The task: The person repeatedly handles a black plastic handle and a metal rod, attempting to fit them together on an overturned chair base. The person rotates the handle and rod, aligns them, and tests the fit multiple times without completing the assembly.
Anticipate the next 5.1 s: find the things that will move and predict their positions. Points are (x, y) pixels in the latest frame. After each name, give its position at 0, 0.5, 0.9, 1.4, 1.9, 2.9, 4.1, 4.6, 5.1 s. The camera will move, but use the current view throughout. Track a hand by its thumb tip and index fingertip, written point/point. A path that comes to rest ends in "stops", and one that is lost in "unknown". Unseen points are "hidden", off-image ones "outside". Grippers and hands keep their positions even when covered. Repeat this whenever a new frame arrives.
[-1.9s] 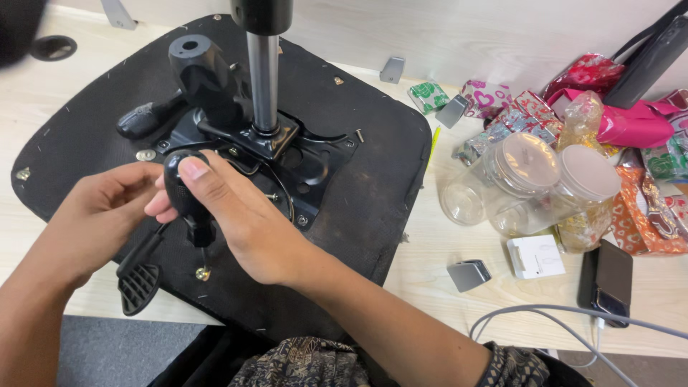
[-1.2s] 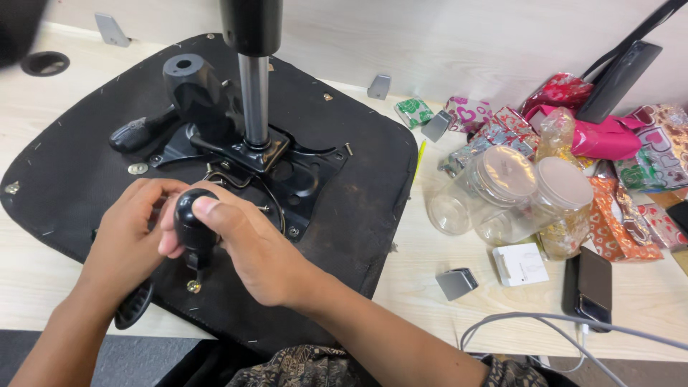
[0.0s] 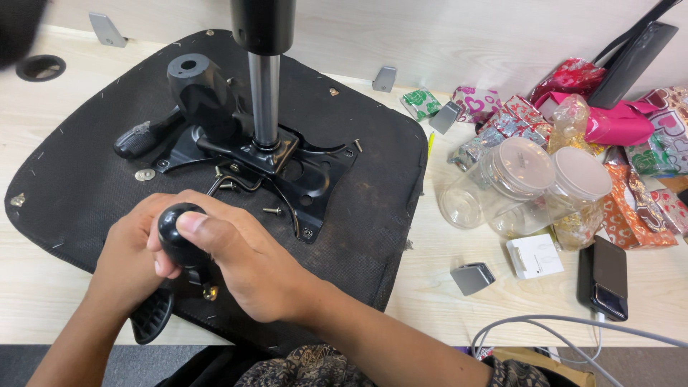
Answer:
black-handled screwdriver: (184, 239) (188, 232) (173, 240) (163, 250) (174, 274) (153, 281) (163, 261) (155, 256) (154, 265)
left hand: (194, 232)/(193, 214) (131, 182)/(161, 169) (192, 261)/(220, 222) (139, 257)/(180, 226) (172, 184)/(189, 205) (120, 170)/(154, 216) (152, 150)/(172, 199) (169, 162)/(156, 223) (179, 186)/(139, 249)
right hand: (189, 214)/(168, 255) (182, 208)/(170, 258) (170, 223)/(173, 264) (149, 298)/(144, 277) (167, 295)/(165, 249) (156, 309)/(158, 251) (151, 300)/(146, 251) (151, 285)/(159, 246) (143, 292)/(155, 257)

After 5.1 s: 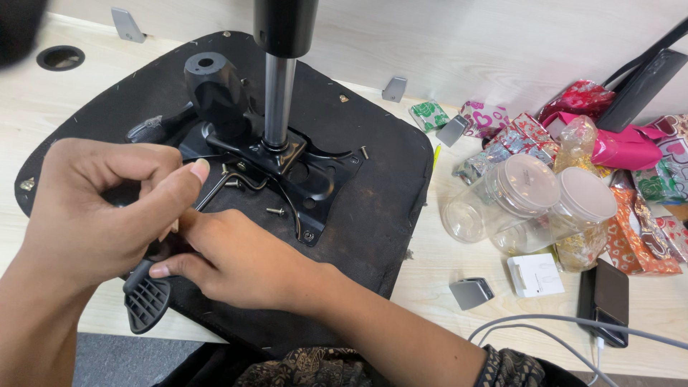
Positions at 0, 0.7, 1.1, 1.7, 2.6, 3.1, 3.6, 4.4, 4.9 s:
black-handled screwdriver: (163, 246) (178, 243) (192, 254) (190, 248) (169, 219) (176, 216) (162, 225) (166, 225) (167, 221)
left hand: (193, 172)/(151, 229) (185, 149)/(188, 203) (199, 149)/(209, 200) (189, 145)/(207, 197) (160, 243)/(188, 197) (190, 248)/(190, 190) (159, 256)/(181, 197) (175, 263)/(184, 210) (167, 253)/(189, 186)
right hand: (151, 272)/(164, 240) (157, 282)/(161, 249) (167, 276)/(152, 217) (173, 276)/(178, 234) (168, 278)/(181, 239) (185, 261)/(177, 222) (177, 274)/(176, 232) (178, 279)/(190, 254) (165, 281)/(183, 261)

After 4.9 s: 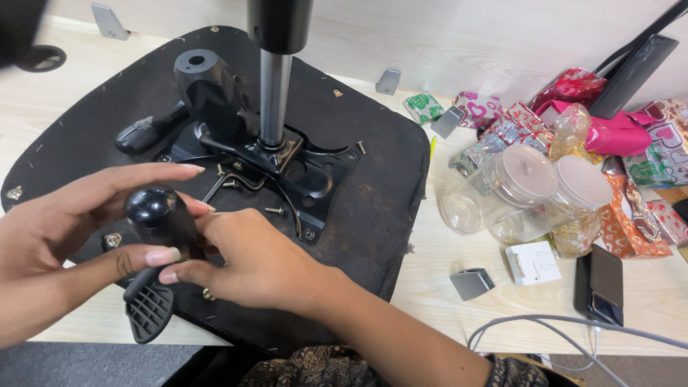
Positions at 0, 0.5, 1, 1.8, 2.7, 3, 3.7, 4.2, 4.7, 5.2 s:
black-handled screwdriver: (163, 223) (170, 218) (179, 208) (182, 204) (203, 204) (206, 212) (199, 219) (195, 216) (181, 218) (203, 222)
left hand: (164, 255)/(184, 185) (178, 251)/(178, 186) (185, 240)/(177, 177) (188, 227)/(178, 167) (220, 234)/(202, 173) (196, 240)/(219, 174) (203, 253)/(197, 190) (189, 237)/(196, 186) (196, 248)/(209, 180) (195, 246)/(220, 193)
right hand: (164, 285)/(182, 262) (171, 274)/(173, 233) (168, 266)/(186, 228) (171, 259)/(183, 225) (199, 251)/(204, 221) (186, 264)/(201, 233) (171, 268)/(193, 219) (168, 268)/(190, 216) (171, 265)/(175, 205) (185, 272)/(199, 242)

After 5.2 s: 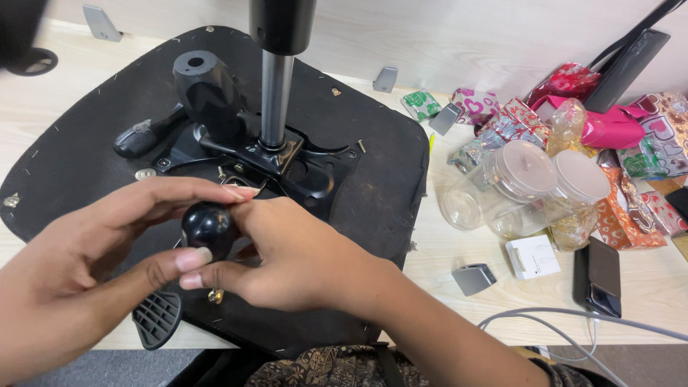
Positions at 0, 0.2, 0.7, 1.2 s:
left hand: (202, 255)/(225, 201) (199, 257)/(220, 209) (214, 258)/(212, 196) (214, 254)/(218, 188)
right hand: (193, 282)/(205, 251) (188, 282)/(220, 257) (183, 264)/(198, 223) (199, 274)/(210, 240)

